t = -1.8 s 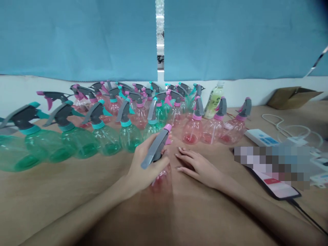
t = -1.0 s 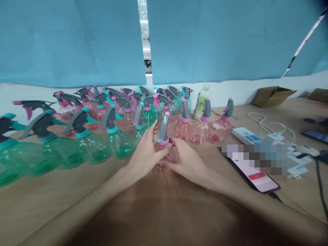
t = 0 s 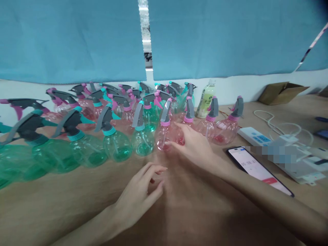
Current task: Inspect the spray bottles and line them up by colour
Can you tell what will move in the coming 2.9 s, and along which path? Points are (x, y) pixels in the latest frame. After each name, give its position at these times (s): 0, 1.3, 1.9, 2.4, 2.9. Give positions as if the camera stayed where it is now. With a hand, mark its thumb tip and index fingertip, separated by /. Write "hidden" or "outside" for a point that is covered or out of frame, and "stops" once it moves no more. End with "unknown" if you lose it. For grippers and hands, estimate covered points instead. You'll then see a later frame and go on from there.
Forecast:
pink spray bottle: (188, 125) (191, 153) (148, 190) (121, 201) (128, 197)
left hand: (160, 183)/(167, 174) (192, 150)/(185, 131) (153, 167)/(155, 151) (127, 178)/(135, 165) (140, 175)/(140, 171)
right hand: (171, 140)/(175, 126) (186, 156)/(194, 147) (134, 228)/(150, 180) (166, 200)/(162, 168) (169, 200)/(161, 168)

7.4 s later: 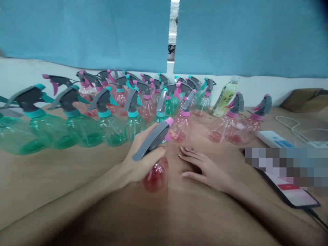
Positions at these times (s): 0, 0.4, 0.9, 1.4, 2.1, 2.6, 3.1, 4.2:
left hand: (161, 147)/(167, 142) (162, 147)/(172, 131) (162, 147)/(164, 141) (161, 146)/(166, 139) (169, 147)/(172, 132) (166, 149)/(174, 129) (161, 148)/(168, 135) unknown

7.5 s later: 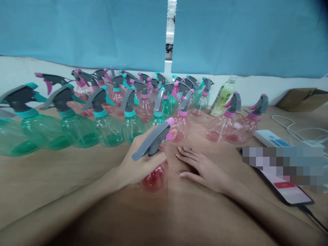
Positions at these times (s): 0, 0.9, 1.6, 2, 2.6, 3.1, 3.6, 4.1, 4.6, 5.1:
pink spray bottle: hidden (154, 168) (154, 169) (155, 168) (157, 167) (192, 165) (215, 143) (205, 125) (203, 122) (202, 121)
right hand: (182, 176)/(176, 155) (182, 177)/(176, 155) (182, 177)/(176, 155) (182, 177)/(176, 155) (181, 176)/(176, 155) (200, 194)/(197, 155) (211, 154)/(213, 137) (202, 130)/(210, 118) (200, 128)/(207, 115) (232, 121)/(237, 115)

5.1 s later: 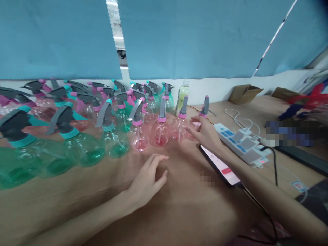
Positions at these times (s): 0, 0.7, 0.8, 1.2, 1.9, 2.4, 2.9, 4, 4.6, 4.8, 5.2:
pink spray bottle: (180, 125) (185, 134) (186, 139) (160, 172) (90, 205) (88, 205) (90, 206) (97, 202) stops
left hand: (164, 171)/(169, 161) (169, 173)/(171, 167) (168, 170)/(169, 165) (166, 175)/(158, 145) (85, 184)/(97, 164) (90, 182)/(96, 177) (93, 183)/(90, 184) (99, 179)/(104, 169) (100, 179)/(100, 174) stops
right hand: (185, 127)/(190, 120) (183, 135)/(188, 127) (183, 142)/(188, 131) (158, 182)/(161, 160) (97, 232)/(105, 186) (135, 206)/(129, 175) (137, 204)/(130, 174) (137, 199)/(133, 173) unknown

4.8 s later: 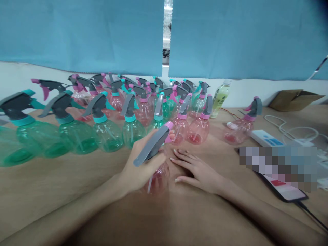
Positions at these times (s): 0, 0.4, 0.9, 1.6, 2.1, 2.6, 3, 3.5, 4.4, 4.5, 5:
left hand: (162, 152)/(162, 149) (162, 153)/(163, 150) (162, 153)/(163, 150) (162, 153)/(164, 148) (160, 153)/(158, 155) unknown

